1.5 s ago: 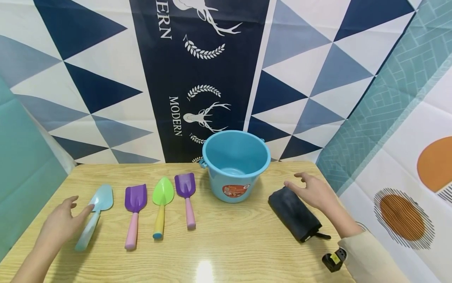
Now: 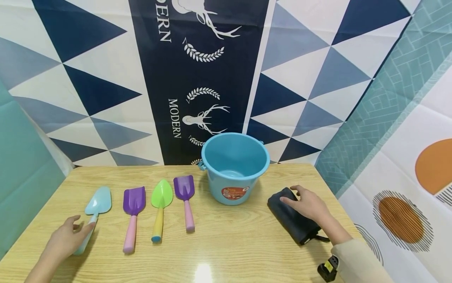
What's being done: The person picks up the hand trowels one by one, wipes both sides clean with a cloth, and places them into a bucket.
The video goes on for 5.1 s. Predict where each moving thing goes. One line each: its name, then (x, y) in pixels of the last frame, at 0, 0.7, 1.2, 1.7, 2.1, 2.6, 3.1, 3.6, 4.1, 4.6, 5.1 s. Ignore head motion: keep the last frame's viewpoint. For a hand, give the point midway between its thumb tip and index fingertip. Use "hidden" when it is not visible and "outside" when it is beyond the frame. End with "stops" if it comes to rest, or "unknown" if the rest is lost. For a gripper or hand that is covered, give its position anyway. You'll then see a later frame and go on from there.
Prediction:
light blue hand trowel: (95, 216) (95, 216) (95, 216) (95, 216) (94, 216) (95, 217) (95, 217) (94, 217) (97, 214) (100, 211) (104, 208)
left hand: (93, 218) (94, 220) (95, 220) (98, 222) (100, 227) (100, 228) (98, 228) (96, 229) unknown
right hand: (293, 193) (294, 197) (295, 199) (294, 201) (292, 204) (291, 205) (290, 206) (290, 211) (289, 205) (286, 200) (285, 192)

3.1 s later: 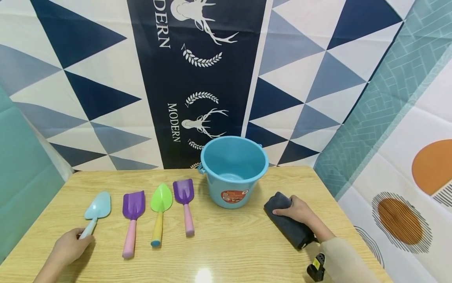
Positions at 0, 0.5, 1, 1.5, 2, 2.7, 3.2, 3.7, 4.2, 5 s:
light blue hand trowel: (94, 221) (93, 221) (96, 218) (100, 215) (103, 212) (134, 213) (147, 216) (155, 217) (163, 218) (175, 220)
dark gray cloth: (290, 220) (289, 220) (289, 221) (287, 217) (289, 210) (288, 206) (288, 205) (287, 204) (285, 200) (273, 202)
right hand: (289, 208) (289, 213) (288, 207) (285, 203) (284, 194) (281, 190) (281, 191) (279, 192) (277, 190) (264, 193)

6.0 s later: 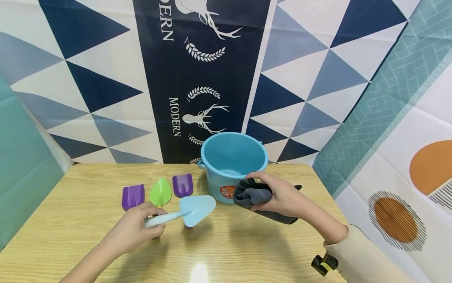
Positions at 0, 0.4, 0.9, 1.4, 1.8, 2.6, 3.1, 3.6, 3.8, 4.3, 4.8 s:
light blue hand trowel: (181, 214) (189, 214) (197, 216) (208, 219) (209, 220) (205, 213) (206, 211) (206, 208) (207, 208) stops
dark gray cloth: (263, 200) (256, 200) (245, 200) (238, 200) (233, 206) (236, 211) (237, 207) (238, 207) (241, 207) (243, 206) (238, 206)
left hand: (172, 222) (180, 221) (187, 223) (198, 226) (201, 225) (200, 218) (200, 216) stops
right hand: (256, 193) (250, 195) (242, 196) (235, 196) (229, 204) (224, 216) (227, 211) (230, 210) (232, 211) (232, 204) (226, 218)

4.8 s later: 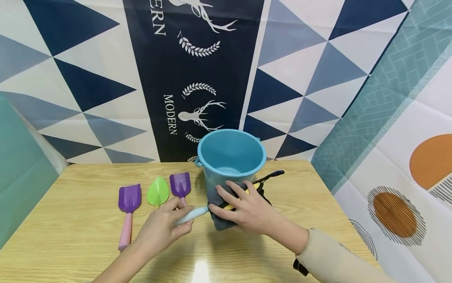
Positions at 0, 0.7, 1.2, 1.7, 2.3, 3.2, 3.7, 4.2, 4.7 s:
light blue hand trowel: (206, 210) (206, 205) (207, 206) (206, 205) (210, 204) (209, 203) (208, 202) (208, 203) (206, 199)
dark gray cloth: (236, 205) (241, 201) (239, 203) (245, 204) (246, 204) (247, 203) (246, 202) (248, 201) (242, 206)
right hand: (224, 218) (232, 206) (225, 202) (232, 203) (233, 203) (235, 202) (233, 200) (235, 198) (229, 205)

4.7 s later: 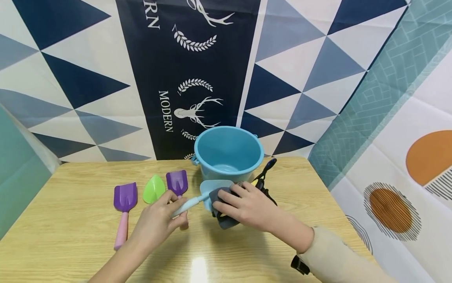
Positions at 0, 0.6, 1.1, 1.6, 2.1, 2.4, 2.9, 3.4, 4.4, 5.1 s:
dark gray cloth: (239, 204) (246, 201) (239, 202) (250, 197) (240, 201) (239, 201) (249, 195) (254, 184) (247, 190) (247, 193)
right hand: (226, 204) (233, 203) (225, 200) (234, 195) (225, 200) (225, 199) (237, 192) (250, 177) (253, 172) (253, 180)

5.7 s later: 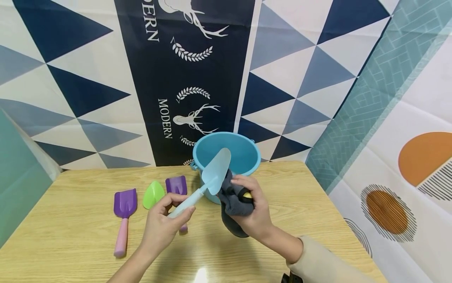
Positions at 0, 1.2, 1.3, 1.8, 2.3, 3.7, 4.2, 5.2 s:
light blue hand trowel: (203, 189) (201, 195) (201, 196) (207, 203) (205, 197) (206, 194) stops
dark gray cloth: (235, 201) (241, 194) (246, 184) (242, 188) (242, 191) (244, 181) (235, 194) (235, 198)
left hand: (199, 204) (196, 208) (195, 210) (199, 215) (196, 210) (198, 207) stops
right hand: (237, 192) (242, 179) (248, 173) (245, 175) (246, 175) (250, 165) (237, 180) (235, 183)

